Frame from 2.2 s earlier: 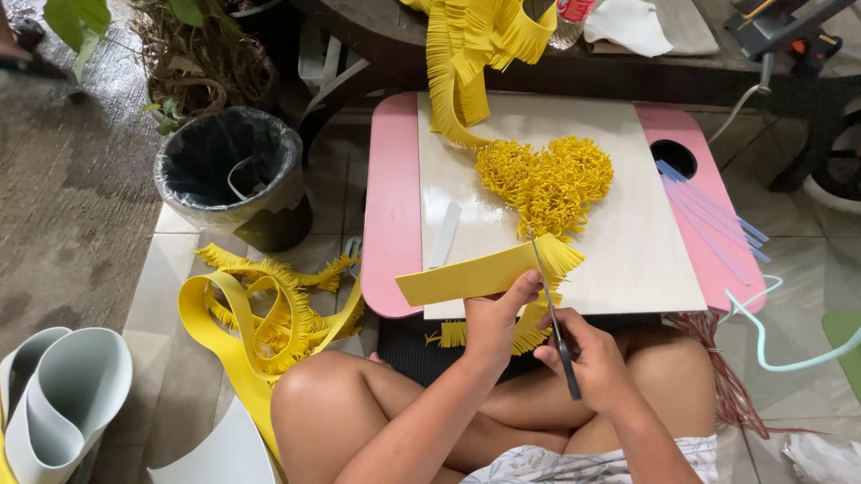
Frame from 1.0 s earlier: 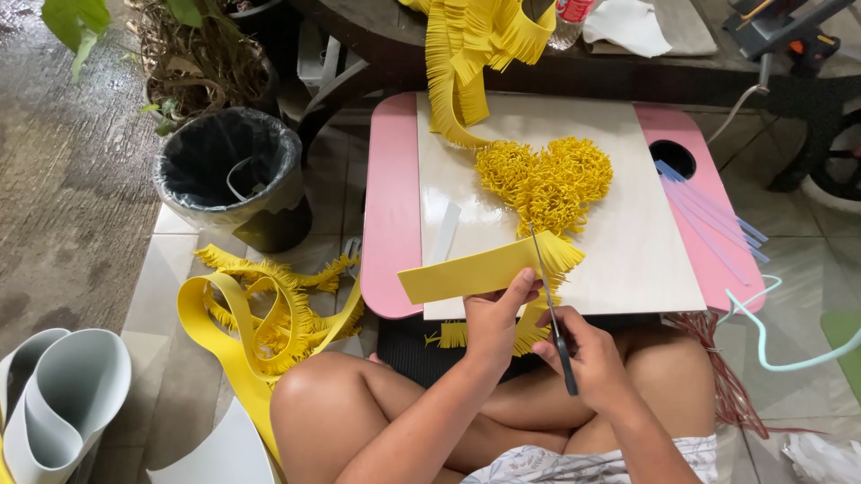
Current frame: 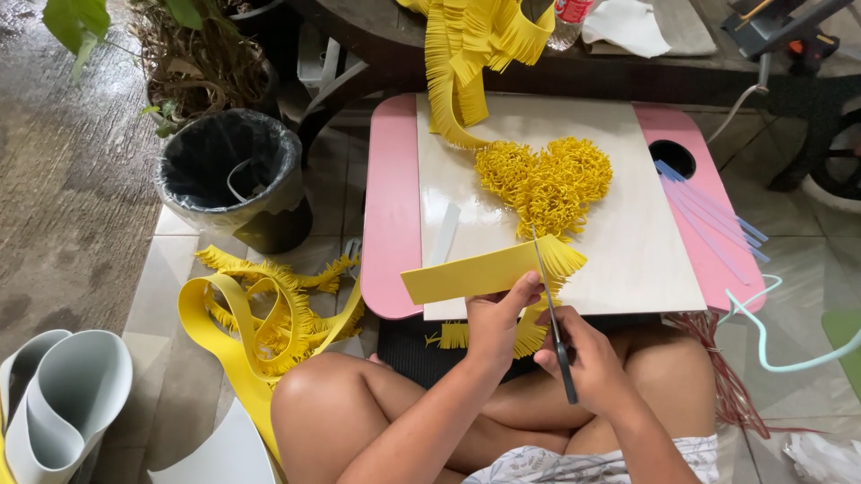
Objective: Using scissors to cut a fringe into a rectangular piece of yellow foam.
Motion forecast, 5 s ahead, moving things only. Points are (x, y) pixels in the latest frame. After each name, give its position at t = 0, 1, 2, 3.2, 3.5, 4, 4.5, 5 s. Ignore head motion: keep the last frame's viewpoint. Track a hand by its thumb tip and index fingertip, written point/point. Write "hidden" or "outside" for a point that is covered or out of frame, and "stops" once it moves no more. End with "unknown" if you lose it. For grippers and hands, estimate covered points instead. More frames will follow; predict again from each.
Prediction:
partly fringed yellow foam strip: (506, 269) (508, 268) (508, 266) (529, 277) (530, 275) (512, 266) stops
black-handled scissors: (554, 321) (555, 324) (556, 318) (568, 311) (569, 310) (556, 320) stops
left hand: (533, 279)/(532, 275) (536, 279)/(533, 275) (528, 277)/(529, 271) (549, 290)/(548, 294) (549, 289)/(549, 290) (534, 277)/(533, 277) stops
right hand: (532, 354)/(540, 325) (536, 357)/(538, 326) (536, 350)/(546, 336) (554, 334)/(546, 312) (564, 336)/(549, 309) (544, 343)/(537, 323) stops

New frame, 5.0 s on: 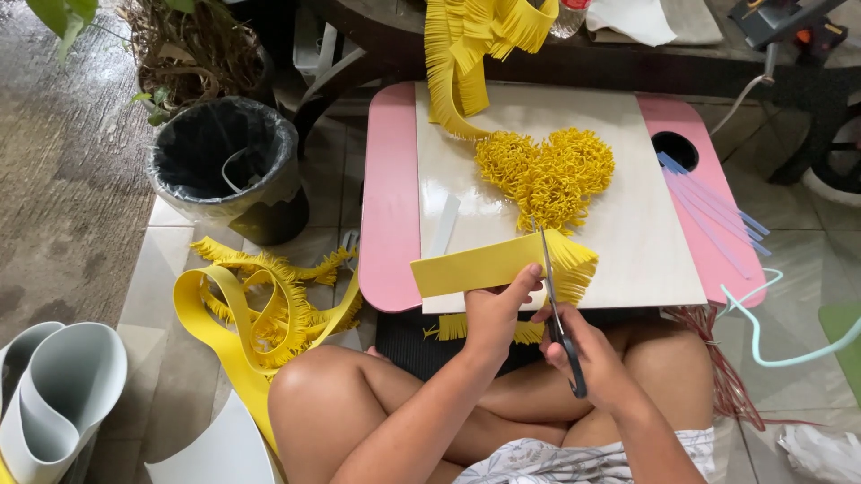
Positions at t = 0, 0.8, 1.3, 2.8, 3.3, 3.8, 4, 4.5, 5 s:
partly fringed yellow foam strip: (511, 259) (508, 261) (512, 261) (532, 269) (513, 260) stops
left hand: (534, 271)/(533, 269) (535, 272)/(533, 271) (540, 272)/(537, 276) (550, 283)/(550, 284) (536, 270)/(535, 269) stops
right hand: (548, 345)/(537, 321) (534, 342)/(541, 324) (541, 345)/(539, 321) (563, 333)/(549, 305) (538, 337)/(538, 323) (538, 340)/(540, 321) stops

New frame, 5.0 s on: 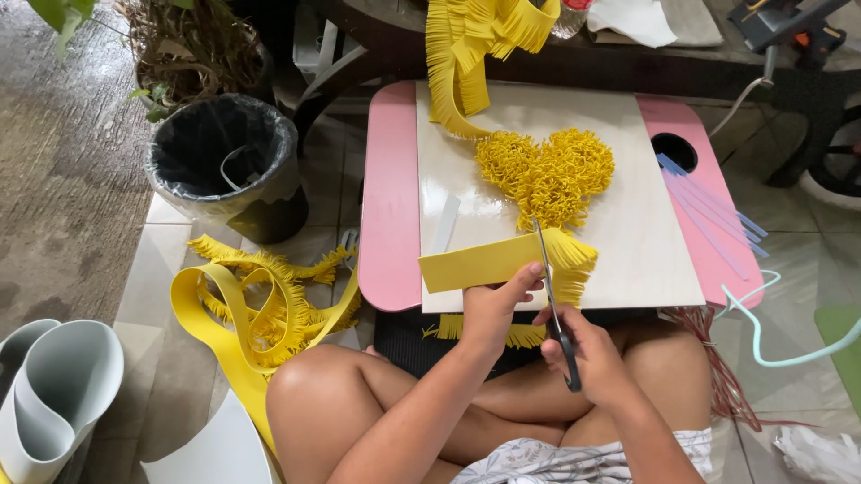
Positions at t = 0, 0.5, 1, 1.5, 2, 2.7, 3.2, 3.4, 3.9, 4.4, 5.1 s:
partly fringed yellow foam strip: (511, 258) (515, 252) (513, 255) (513, 257) (514, 257) (523, 262) (531, 269) (530, 269) (526, 264) (489, 234) (503, 249)
black-handled scissors: (554, 311) (556, 307) (554, 306) (555, 306) (554, 307) (556, 305) (563, 300) (564, 300) (559, 305) (554, 341) (670, 404)
left hand: (535, 269)/(532, 268) (528, 267)/(531, 264) (529, 269)/(531, 266) (532, 269)/(533, 267) (535, 271)/(534, 267) (537, 275)/(535, 280) (545, 282)/(543, 287) (546, 282)/(543, 289) (538, 278)/(536, 280) (484, 243)/(494, 241) (512, 261)/(508, 250)
right hand: (541, 343)/(539, 325) (542, 337)/(541, 322) (536, 338)/(539, 325) (535, 338)/(540, 324) (534, 339)/(544, 323) (544, 332)/(536, 309) (553, 326)/(542, 306) (551, 326)/(543, 307) (555, 331)/(538, 308) (543, 371)/(541, 346) (704, 426)/(650, 425)

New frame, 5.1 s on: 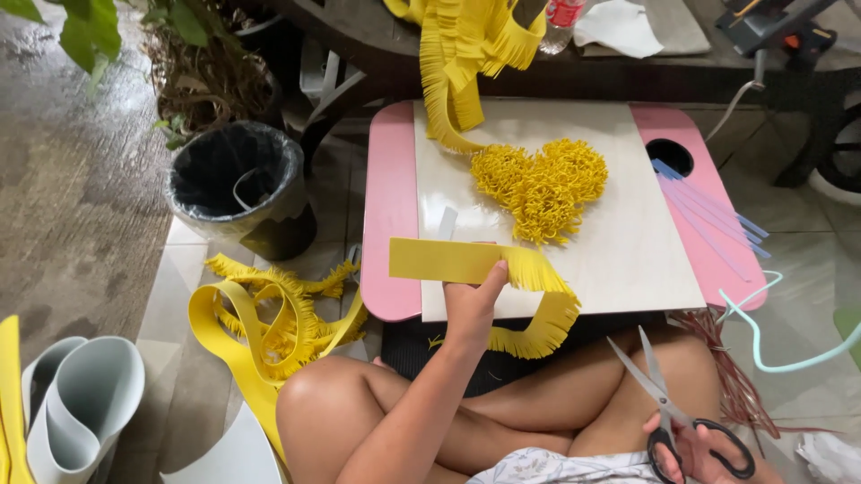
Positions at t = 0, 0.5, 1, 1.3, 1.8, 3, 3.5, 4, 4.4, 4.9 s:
partly fringed yellow foam strip: (492, 258) (525, 276) (536, 314) (533, 314) (547, 310) (537, 282) (567, 262) (580, 280) (544, 297) (522, 309)
black-handled scissors: (667, 406) (686, 406) (683, 432) (685, 441) (692, 446) (683, 417) (662, 390) (643, 365) (634, 335) (608, 378)
left hand: (501, 269)/(497, 259) (519, 282)/(519, 256) (537, 311)/(524, 279) (545, 313)/(535, 290) (557, 307)/(552, 285) (525, 290)/(532, 257) (574, 282)/(554, 239) (596, 308)/(565, 259) (545, 309)/(528, 277) (519, 318)/(512, 317)
right hand: (701, 427)/(649, 428) (724, 428)/(665, 425) (718, 455)/(664, 450) (720, 463)/(663, 457) (726, 471)/(666, 459) (721, 441)/(658, 424) unknown

